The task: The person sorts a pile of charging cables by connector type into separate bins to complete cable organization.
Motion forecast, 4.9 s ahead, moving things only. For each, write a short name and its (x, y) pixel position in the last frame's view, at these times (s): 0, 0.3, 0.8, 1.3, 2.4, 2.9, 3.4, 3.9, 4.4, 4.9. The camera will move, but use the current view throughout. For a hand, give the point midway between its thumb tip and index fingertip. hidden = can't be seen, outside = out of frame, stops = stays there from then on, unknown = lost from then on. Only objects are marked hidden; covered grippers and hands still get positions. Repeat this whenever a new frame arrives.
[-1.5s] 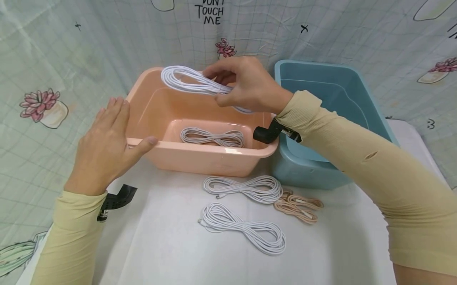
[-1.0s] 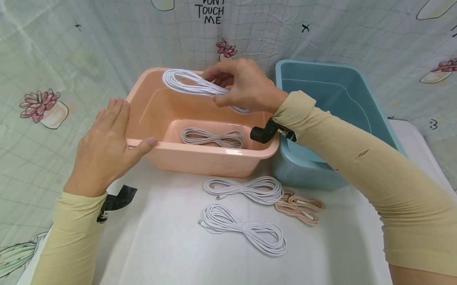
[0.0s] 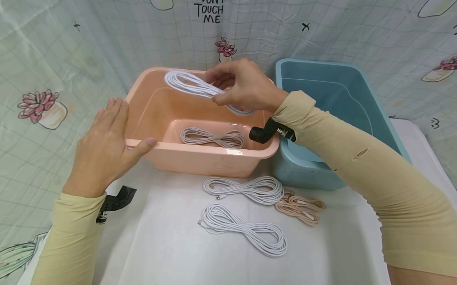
coiled white cable: (209, 91) (215, 139) stops
right hand: (207, 90) (206, 91) (206, 87) (206, 86) (209, 128) (215, 163) (217, 203) (221, 220) (227, 228) (229, 230)

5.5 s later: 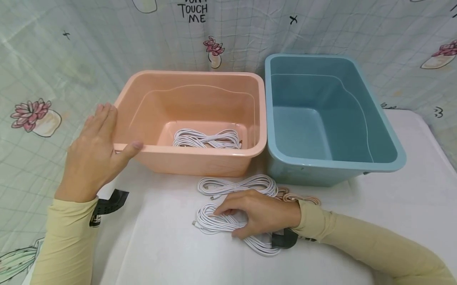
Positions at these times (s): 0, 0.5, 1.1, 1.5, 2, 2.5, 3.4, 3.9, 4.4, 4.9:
coiled white cable: (236, 228) (236, 228) (236, 228) (238, 228) (236, 229) (235, 228) (234, 228) (234, 228) (233, 222) (233, 216)
right hand: (222, 227) (227, 228) (231, 230) (227, 233) (224, 232) (221, 229) (221, 228) (221, 227) (222, 219) (222, 215)

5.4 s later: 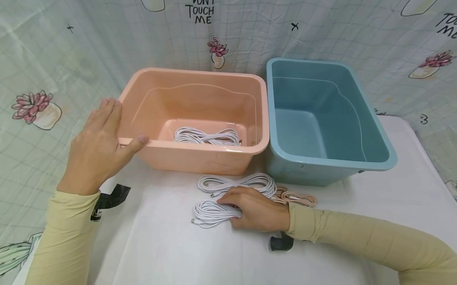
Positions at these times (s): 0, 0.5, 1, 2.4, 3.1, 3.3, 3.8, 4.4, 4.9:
coiled white cable: (233, 213) (233, 213) (233, 214) (234, 211) (231, 197) (231, 196) (228, 192) (228, 190) (224, 183)
right hand: (223, 212) (221, 212) (221, 214) (224, 212) (222, 198) (223, 196) (224, 192) (224, 189) (223, 182)

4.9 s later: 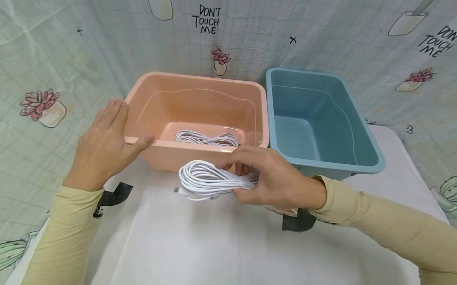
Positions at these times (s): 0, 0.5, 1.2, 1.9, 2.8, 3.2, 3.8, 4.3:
coiled white cable: (228, 181) (226, 159) (225, 130) (221, 103) (218, 92) (216, 90) (211, 97) (211, 103)
right hand: (226, 180) (225, 158) (226, 126) (217, 101) (213, 87) (209, 85) (203, 93) (204, 99)

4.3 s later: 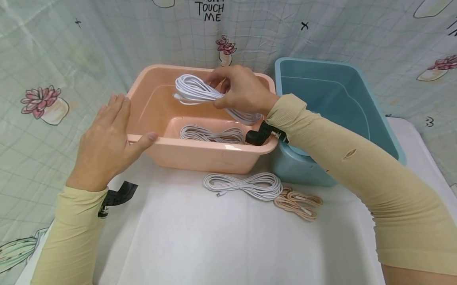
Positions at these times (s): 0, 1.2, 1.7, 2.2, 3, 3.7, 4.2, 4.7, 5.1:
coiled white cable: (216, 97) (224, 129) stops
right hand: (209, 94) (204, 89) (208, 88) (207, 102) (215, 141) (223, 187) (224, 196) stops

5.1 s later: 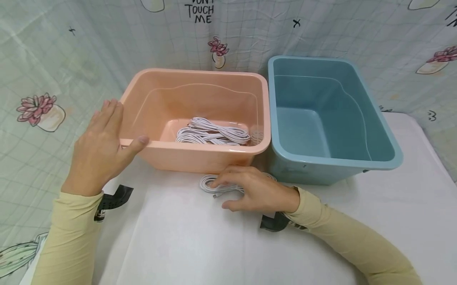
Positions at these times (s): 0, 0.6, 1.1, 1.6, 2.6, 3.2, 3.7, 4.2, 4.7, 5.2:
coiled white cable: (235, 188) (235, 188) (235, 188) (236, 189) (234, 192) (231, 196) stops
right hand: (216, 198) (218, 199) (224, 199) (225, 194) (229, 190) (225, 194) (221, 195) stops

